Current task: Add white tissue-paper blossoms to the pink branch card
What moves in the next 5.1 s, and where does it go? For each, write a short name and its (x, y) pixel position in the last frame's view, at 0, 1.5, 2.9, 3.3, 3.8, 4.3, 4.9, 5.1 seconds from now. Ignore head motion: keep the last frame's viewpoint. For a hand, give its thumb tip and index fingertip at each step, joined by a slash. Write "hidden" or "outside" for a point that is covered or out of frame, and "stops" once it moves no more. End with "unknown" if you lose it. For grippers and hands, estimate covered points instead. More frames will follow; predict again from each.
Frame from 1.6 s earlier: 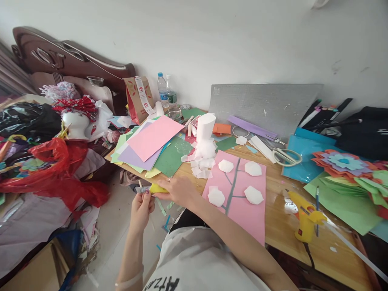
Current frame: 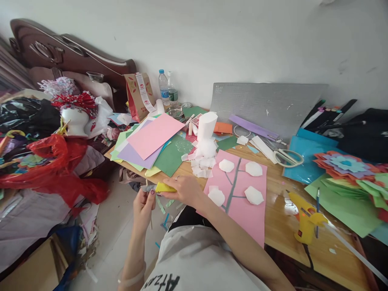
yellow utility knife: (164, 188) (166, 186) (168, 184) (165, 179) (167, 184) (166, 184) (163, 180) (168, 171)
left hand: (153, 190)/(151, 195) (156, 191)/(154, 193) (158, 187)/(155, 192) (154, 183)/(150, 196) (153, 188)/(152, 196) (156, 186)/(154, 195) (155, 182)/(153, 190) (151, 183)/(150, 192)
right hand: (158, 194)/(166, 184) (162, 194)/(168, 181) (164, 192)/(170, 179) (162, 186)/(170, 174) (162, 191)/(169, 179) (162, 191)/(169, 178) (160, 187)/(167, 173) (163, 177)/(171, 167)

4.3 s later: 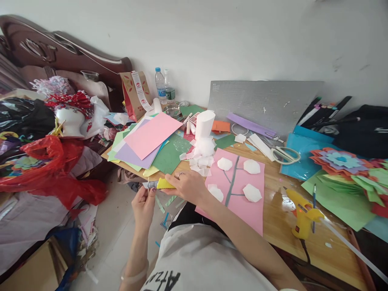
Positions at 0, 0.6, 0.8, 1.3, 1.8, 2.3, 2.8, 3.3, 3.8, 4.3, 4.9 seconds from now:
yellow utility knife: (164, 184) (161, 180) (165, 171) (166, 185) (164, 185) (165, 185) (166, 177) (164, 186) (166, 179) (162, 185) (170, 173)
right hand: (161, 192)/(167, 178) (158, 188)/(165, 173) (161, 177)/(169, 166) (161, 192)/(166, 178) (161, 190)/(166, 177) (160, 192)/(167, 179) (159, 185)/(168, 173) (159, 193)/(166, 180) (160, 187)/(168, 174) (158, 191)/(166, 179) (158, 183)/(162, 177)

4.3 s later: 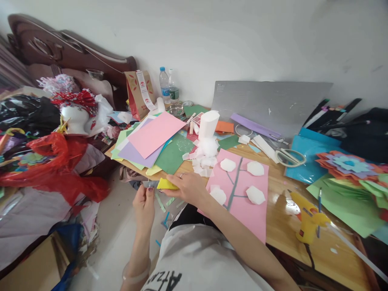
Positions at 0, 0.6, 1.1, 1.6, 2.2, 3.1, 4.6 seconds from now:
yellow utility knife: (166, 184) (174, 172) (179, 162) (172, 181) (173, 184) (170, 182) (168, 182)
thin wooden stick: (150, 205) (153, 206) (163, 212) (157, 205) (158, 205) (156, 202) (154, 202)
left hand: (150, 185)/(149, 197) (153, 184)/(157, 190) (163, 187)/(165, 196) (158, 185)/(159, 192) (161, 186)/(159, 192) (160, 184)/(157, 192) (160, 181)/(153, 194)
right hand: (161, 189)/(169, 178) (162, 182)/(165, 176) (166, 166)/(174, 176) (175, 184)/(178, 183) (176, 182)/(180, 181) (172, 182)/(177, 180) (172, 181)/(176, 178)

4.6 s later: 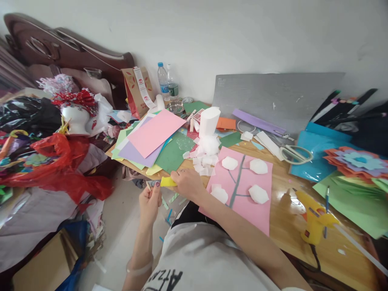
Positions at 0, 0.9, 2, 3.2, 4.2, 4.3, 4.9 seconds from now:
left hand: (159, 182)/(152, 195) (162, 184)/(158, 193) (159, 187)/(159, 193) (155, 182)/(157, 187) unknown

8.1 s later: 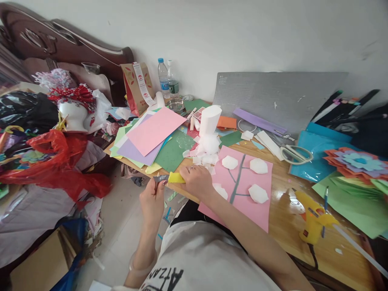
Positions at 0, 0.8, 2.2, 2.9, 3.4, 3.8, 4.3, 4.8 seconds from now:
yellow utility knife: (175, 178) (176, 177) (179, 171) (176, 176) (175, 178) (175, 180) (176, 178) (183, 163)
thin wooden stick: (157, 198) (160, 198) (161, 196) (157, 199) (158, 201) (159, 204) (159, 202) (166, 212)
left hand: (163, 181)/(157, 194) (166, 180)/(161, 191) (162, 176)/(164, 183) (161, 180)/(158, 191) unknown
right hand: (182, 177)/(183, 175) (178, 175)/(182, 175) (183, 171)/(184, 170) (178, 173)/(182, 174) (176, 174)/(182, 175) (178, 175)/(182, 176) (179, 172)/(182, 175) (172, 168)/(169, 173)

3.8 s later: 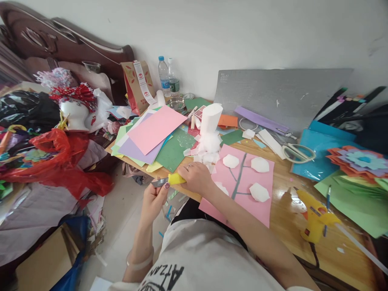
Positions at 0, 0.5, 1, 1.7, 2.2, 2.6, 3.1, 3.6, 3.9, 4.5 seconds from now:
yellow utility knife: (176, 179) (177, 176) (184, 161) (227, 138) (301, 140) (293, 143) (296, 141) (232, 111) (231, 117) (231, 117)
thin wooden stick: (159, 202) (160, 201) (166, 211) (181, 204) (195, 177) (204, 174) (206, 178) (212, 186) (215, 160) hidden
left hand: (166, 182)/(159, 193) (167, 180)/(159, 194) (171, 191)/(158, 195) (175, 176)/(173, 190) (199, 156)/(196, 158) (208, 154)/(208, 157) (208, 155)/(205, 159) (197, 156)/(195, 159) (196, 158)/(196, 155) (187, 150)/(184, 149)
right hand: (178, 173)/(182, 175) (179, 171)/(183, 174) (172, 166)/(170, 172) (215, 141)/(219, 144) (295, 139)/(292, 143) (287, 149)/(298, 142) (297, 146)/(305, 143) (235, 116)/(239, 112) (216, 158)/(217, 135) unknown

